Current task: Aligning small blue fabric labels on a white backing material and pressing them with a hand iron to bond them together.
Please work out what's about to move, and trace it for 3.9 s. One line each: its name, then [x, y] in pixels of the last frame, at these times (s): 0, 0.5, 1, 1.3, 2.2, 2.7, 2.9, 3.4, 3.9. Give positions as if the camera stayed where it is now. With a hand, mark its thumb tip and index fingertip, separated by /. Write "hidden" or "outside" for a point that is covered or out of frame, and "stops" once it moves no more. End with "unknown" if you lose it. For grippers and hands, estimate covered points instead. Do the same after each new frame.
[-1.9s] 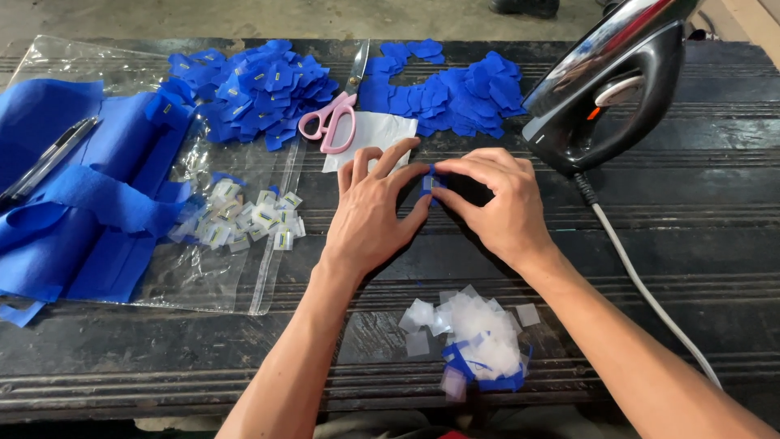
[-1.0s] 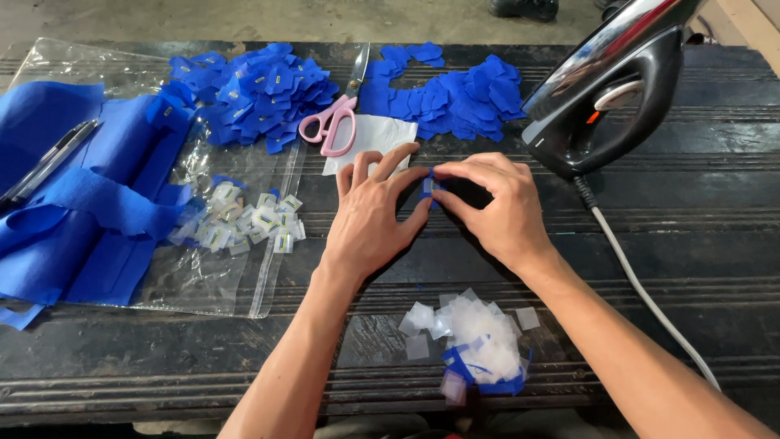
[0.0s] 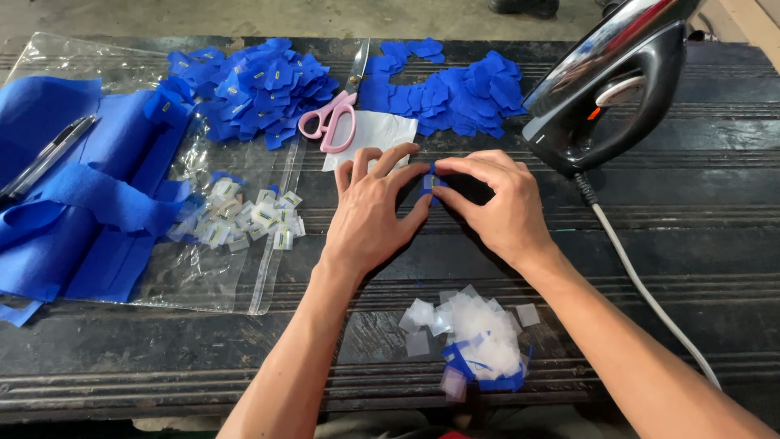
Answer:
white square pressing cloth: [373, 138] [373, 138] [373, 138] [373, 138] [376, 136] [429, 161] [434, 166] [435, 178] [432, 183]
left hand: [426, 202]/[427, 173] [425, 202]/[426, 173] [426, 202]/[427, 173] [425, 201]/[427, 173] [372, 166]/[378, 161] [430, 185]/[432, 166] [404, 172]/[405, 152] [401, 183]/[402, 173] [401, 185]/[402, 173]
right hand: [436, 188]/[437, 163] [437, 189]/[437, 164] [436, 188]/[437, 163] [440, 187]/[442, 161] [446, 173]/[445, 151] [470, 152]/[453, 158] [477, 153]/[460, 160] [484, 155]/[472, 160] [452, 182]/[456, 159]

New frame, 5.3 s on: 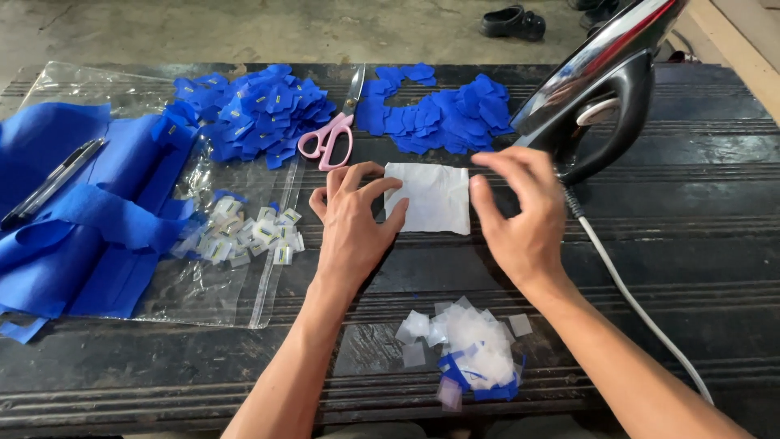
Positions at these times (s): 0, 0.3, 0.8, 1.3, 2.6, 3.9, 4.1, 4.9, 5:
black and chrome clothes iron: [590, 105] [590, 105] [588, 101] [550, 150] [532, 218] [524, 213] [524, 220] [545, 195] [561, 164]
right hand: [479, 177]/[476, 161] [591, 128]/[633, 157] [615, 104]/[613, 120] [544, 105]/[571, 139] [492, 197]/[532, 164] [489, 197]/[526, 167] [491, 203]/[526, 176] [519, 160]/[557, 167] [549, 116]/[589, 115]

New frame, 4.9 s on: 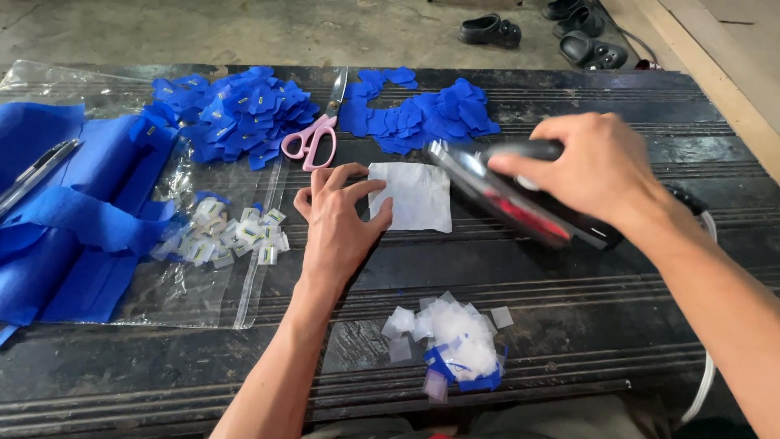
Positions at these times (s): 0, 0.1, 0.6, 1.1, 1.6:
black and chrome clothes iron: [522, 193] [536, 163] [579, 89] [570, 98] [572, 90]
left hand: [389, 204]/[386, 192] [389, 205]/[387, 192] [389, 203]/[386, 190] [388, 204]/[385, 191] [436, 244]/[416, 199]
right hand: [497, 159]/[532, 166] [524, 118]/[560, 117] [610, 69]/[615, 91] [598, 86]/[598, 113] [527, 144]/[546, 145]

